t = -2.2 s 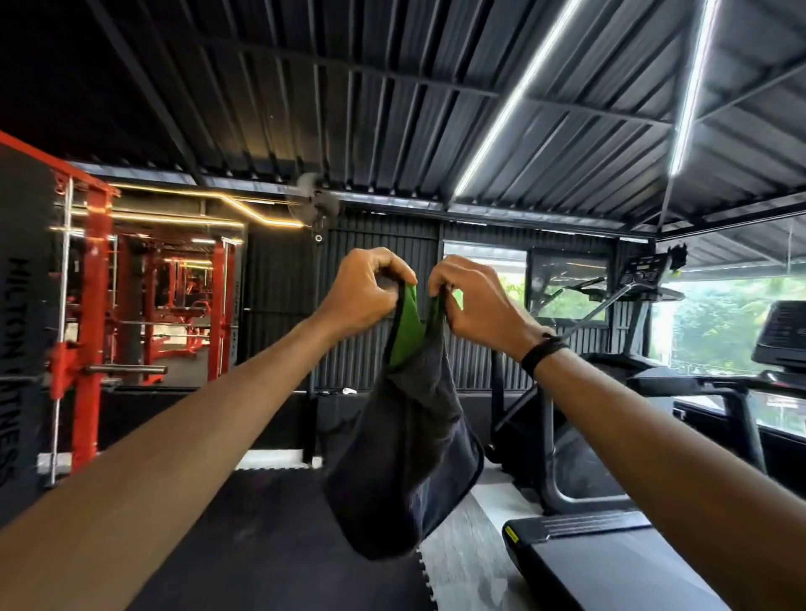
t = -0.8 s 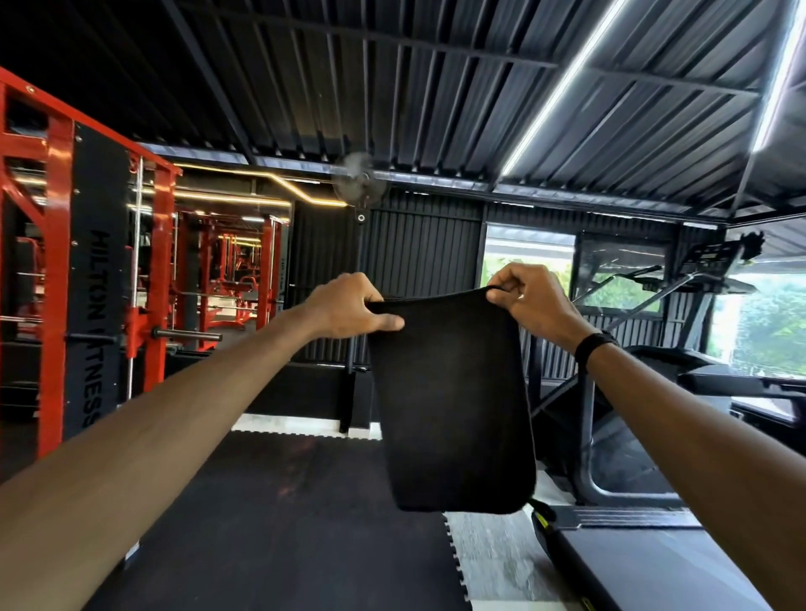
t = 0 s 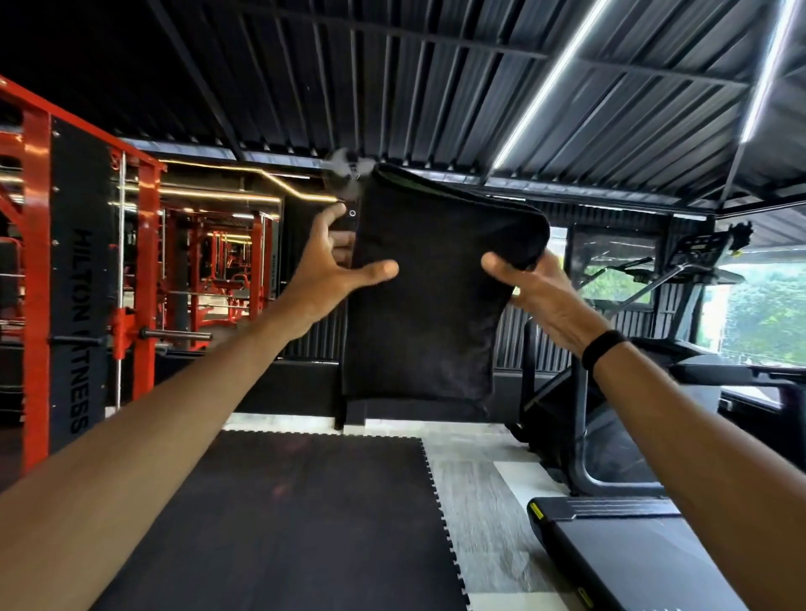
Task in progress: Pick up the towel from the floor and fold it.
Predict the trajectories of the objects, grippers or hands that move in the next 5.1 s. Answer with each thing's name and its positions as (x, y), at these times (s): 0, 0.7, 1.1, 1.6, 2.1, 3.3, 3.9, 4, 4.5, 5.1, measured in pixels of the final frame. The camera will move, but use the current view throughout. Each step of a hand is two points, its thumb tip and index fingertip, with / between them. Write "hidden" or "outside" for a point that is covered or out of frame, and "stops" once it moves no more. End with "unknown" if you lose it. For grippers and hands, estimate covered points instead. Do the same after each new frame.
dark grey and green towel: (435, 292) (436, 360) (429, 363) (433, 392) (503, 365) (628, 413) (763, 405) (785, 409) outside outside
left hand: (385, 271)/(362, 226) (358, 313)/(375, 308) (350, 312)/(356, 317) (369, 356)/(378, 342) (460, 332)/(478, 334) (608, 388)/(619, 388) (734, 377)/(746, 375) (753, 380)/(766, 378) outside outside
right hand: (487, 266)/(489, 246) (483, 303)/(474, 301) (471, 305)/(453, 306) (486, 362)/(469, 358) (558, 355)/(536, 349) (669, 413)/(658, 409) outside/(796, 402) outside outside outside

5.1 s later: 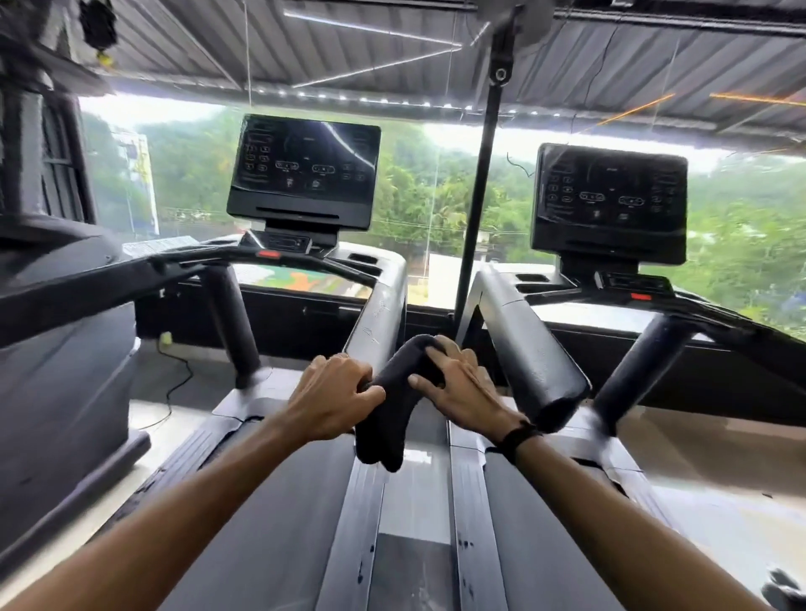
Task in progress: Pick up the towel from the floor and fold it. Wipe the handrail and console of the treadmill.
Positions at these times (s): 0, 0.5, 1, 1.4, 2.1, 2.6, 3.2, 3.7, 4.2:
dark grey and green towel: (397, 397) (356, 346) (385, 349) (373, 357) (379, 337) (379, 344) (387, 320) stops
left hand: (378, 383)/(356, 395) (327, 336)/(338, 341) (354, 301)/(344, 307) (349, 305)/(353, 312) (357, 309)/(357, 315) (369, 299)/(356, 314) (370, 287)/(359, 300) (365, 283)/(349, 286) (379, 276)/(348, 277)
right hand: (404, 376)/(414, 351) (338, 327)/(364, 320) (388, 331)/(389, 342) (368, 344)/(379, 336) (376, 309)/(396, 321) (367, 326)/(389, 331) (362, 312)/(374, 303) (364, 298)/(377, 293) (387, 298)/(398, 306)

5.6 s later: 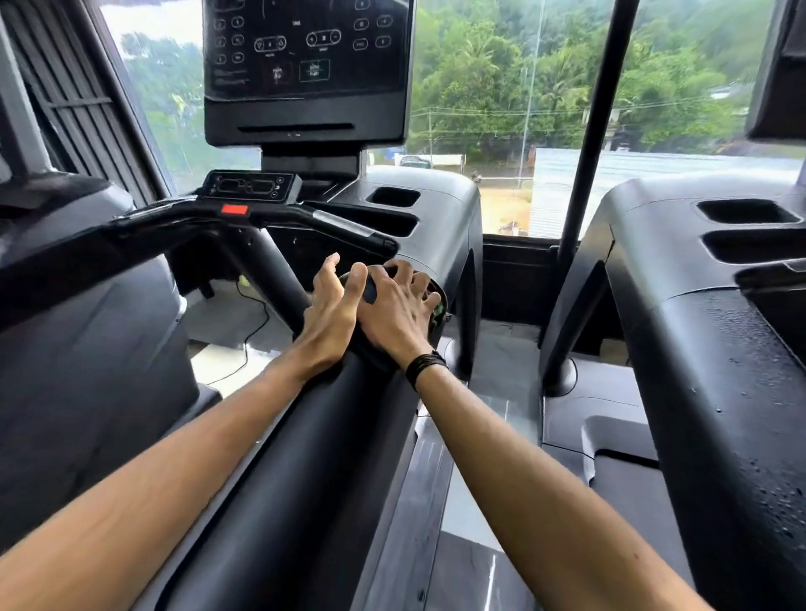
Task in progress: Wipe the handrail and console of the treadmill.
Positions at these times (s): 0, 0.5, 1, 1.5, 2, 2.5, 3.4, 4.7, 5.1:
dark grey and green towel: (397, 312) (427, 289) (409, 341) (398, 286) (444, 296) (396, 308) (400, 332) (408, 383) (415, 311)
left hand: (364, 259)/(336, 249) (372, 237)/(360, 237) (369, 235)/(362, 235) (353, 235)/(360, 241) (358, 234)/(360, 239) (357, 238)/(361, 243) (353, 234)/(360, 245) (281, 287)/(319, 286) (272, 287)/(305, 287)
right hand: (353, 286)/(361, 279) (432, 267)/(443, 267) (418, 314)/(429, 306) (374, 262)/(383, 257) (451, 278)/(461, 278) (387, 280)/(398, 273) (404, 302)/(415, 292) (415, 361)/(428, 355) (419, 284)/(429, 279)

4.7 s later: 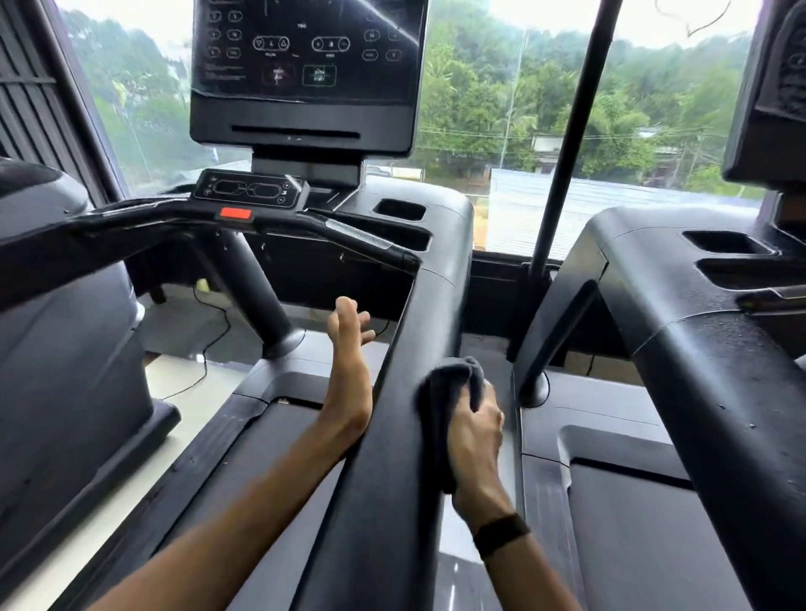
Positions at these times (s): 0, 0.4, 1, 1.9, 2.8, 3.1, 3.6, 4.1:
dark grey and green towel: (447, 403) (445, 328) (421, 336) (449, 522) (403, 383) (436, 369) (463, 312) (431, 273)
left hand: (335, 303)/(362, 301) (330, 304)/(353, 303) (299, 366)/(322, 339) (279, 403)/(309, 364) (356, 301)/(372, 315) (401, 270)/(387, 272) (420, 259)/(400, 256) (423, 250)/(406, 252)
right hand: (457, 380)/(464, 373) (453, 301)/(457, 296) (430, 305)/(439, 305) (462, 501)/(462, 475) (405, 345)/(407, 332) (450, 346)/(463, 337) (471, 297)/(470, 295) (429, 250)/(432, 242)

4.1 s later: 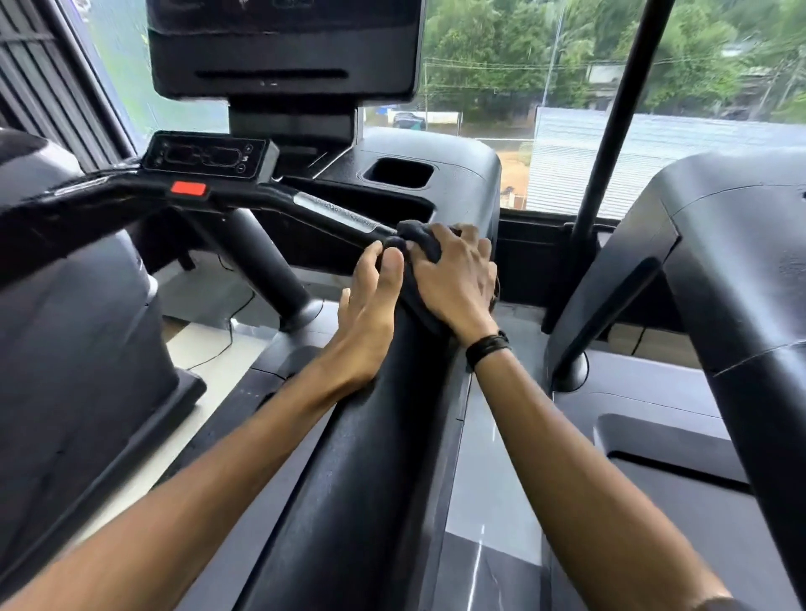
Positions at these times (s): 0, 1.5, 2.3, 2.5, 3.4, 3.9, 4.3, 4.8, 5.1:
dark grey and green towel: (426, 265) (453, 203) (453, 199) (477, 218) (473, 188) (451, 191) (477, 179) (459, 199) (439, 179)
left hand: (394, 248)/(386, 240) (435, 200)/(403, 194) (444, 185)/(415, 178) (450, 184)/(419, 177) (467, 168)/(423, 146) (458, 164)/(420, 148) (455, 182)/(411, 182) (454, 181)/(411, 179) (462, 175)/(417, 194)
right hand: (421, 234)/(428, 221) (459, 187)/(465, 185) (457, 187)/(463, 183) (490, 201)/(499, 213) (485, 176)/(496, 187) (443, 169)/(452, 168) (486, 162)/(495, 168) (452, 179)/(461, 173) (429, 164)/(433, 159)

